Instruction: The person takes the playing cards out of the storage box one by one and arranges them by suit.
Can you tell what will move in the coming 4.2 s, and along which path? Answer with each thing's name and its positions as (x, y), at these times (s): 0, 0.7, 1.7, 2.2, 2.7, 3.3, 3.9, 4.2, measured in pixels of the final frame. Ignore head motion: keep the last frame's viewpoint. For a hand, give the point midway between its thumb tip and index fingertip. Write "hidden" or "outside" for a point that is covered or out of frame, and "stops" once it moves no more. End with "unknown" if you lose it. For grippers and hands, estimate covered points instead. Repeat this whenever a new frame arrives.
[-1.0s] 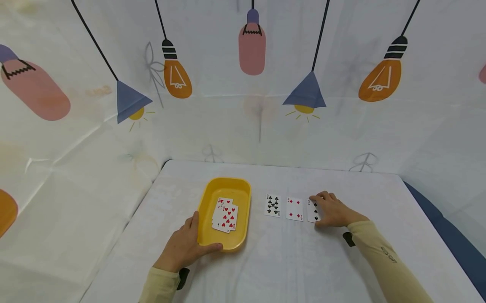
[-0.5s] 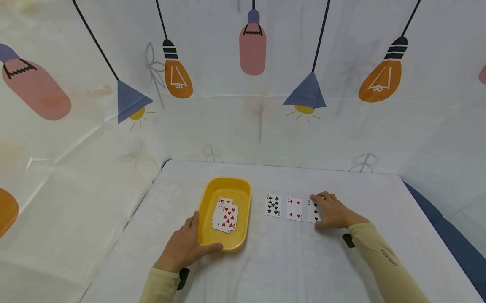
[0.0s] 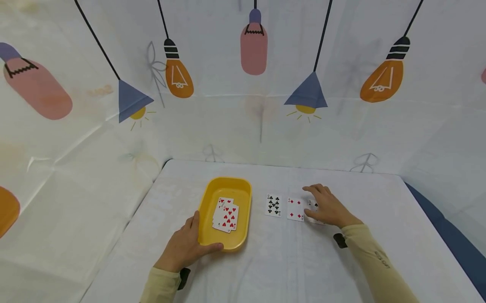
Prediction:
right hand: (307, 202) (283, 189) (266, 181) (261, 181) (254, 184) (239, 188) (228, 201) (224, 209)

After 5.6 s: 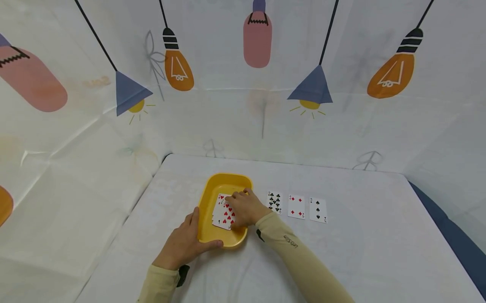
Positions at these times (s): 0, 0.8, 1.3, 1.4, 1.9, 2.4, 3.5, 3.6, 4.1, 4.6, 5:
eight of hearts playing card: (227, 213) (227, 213) (227, 210) (227, 210) (229, 206) (234, 202) (274, 201) (278, 201) (299, 202) (321, 208) (331, 212)
right hand: (227, 216) (226, 215) (224, 213) (224, 212) (226, 206) (233, 204) (273, 201) (278, 201) (300, 202) (323, 208) (335, 214)

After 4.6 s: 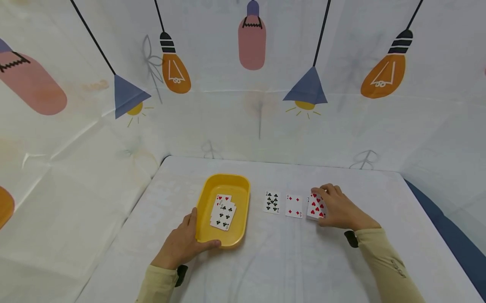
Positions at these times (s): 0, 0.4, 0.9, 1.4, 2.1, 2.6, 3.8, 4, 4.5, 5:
eight of hearts playing card: (317, 206) (327, 210) (335, 212) stops
right hand: (319, 207) (331, 212) (339, 215) (338, 216) (339, 217) (337, 216) (299, 190) (290, 187) (268, 182) (249, 183)

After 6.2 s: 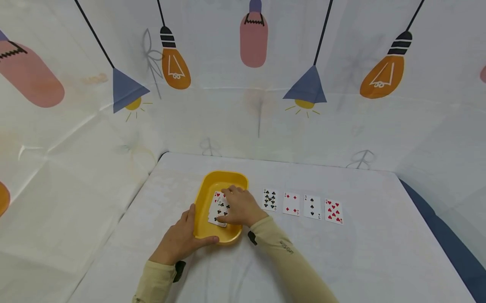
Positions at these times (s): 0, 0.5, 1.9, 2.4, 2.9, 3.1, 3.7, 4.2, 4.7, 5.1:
six of clubs playing card: (220, 211) (219, 212) (219, 211) (219, 211) (219, 208) (220, 207) (224, 205) (231, 207) (243, 209) (250, 211)
right hand: (219, 207) (220, 214) (220, 213) (218, 211) (216, 209) (217, 209) (222, 207) (229, 208) (240, 211) (248, 212)

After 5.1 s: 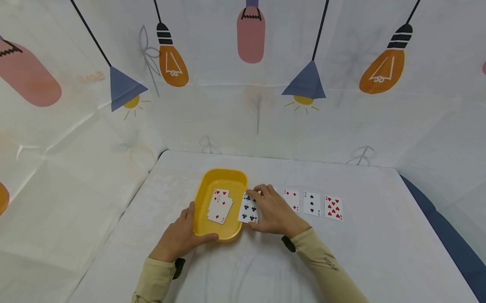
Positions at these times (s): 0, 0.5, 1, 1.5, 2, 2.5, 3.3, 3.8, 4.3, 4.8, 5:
six of clubs playing card: (249, 209) (259, 211) (262, 219) (264, 222) (261, 221) (266, 218) stops
right hand: (247, 210) (258, 215) (262, 222) (263, 226) (263, 226) (261, 214) (251, 194) (243, 190) (232, 193) (222, 200) (220, 202)

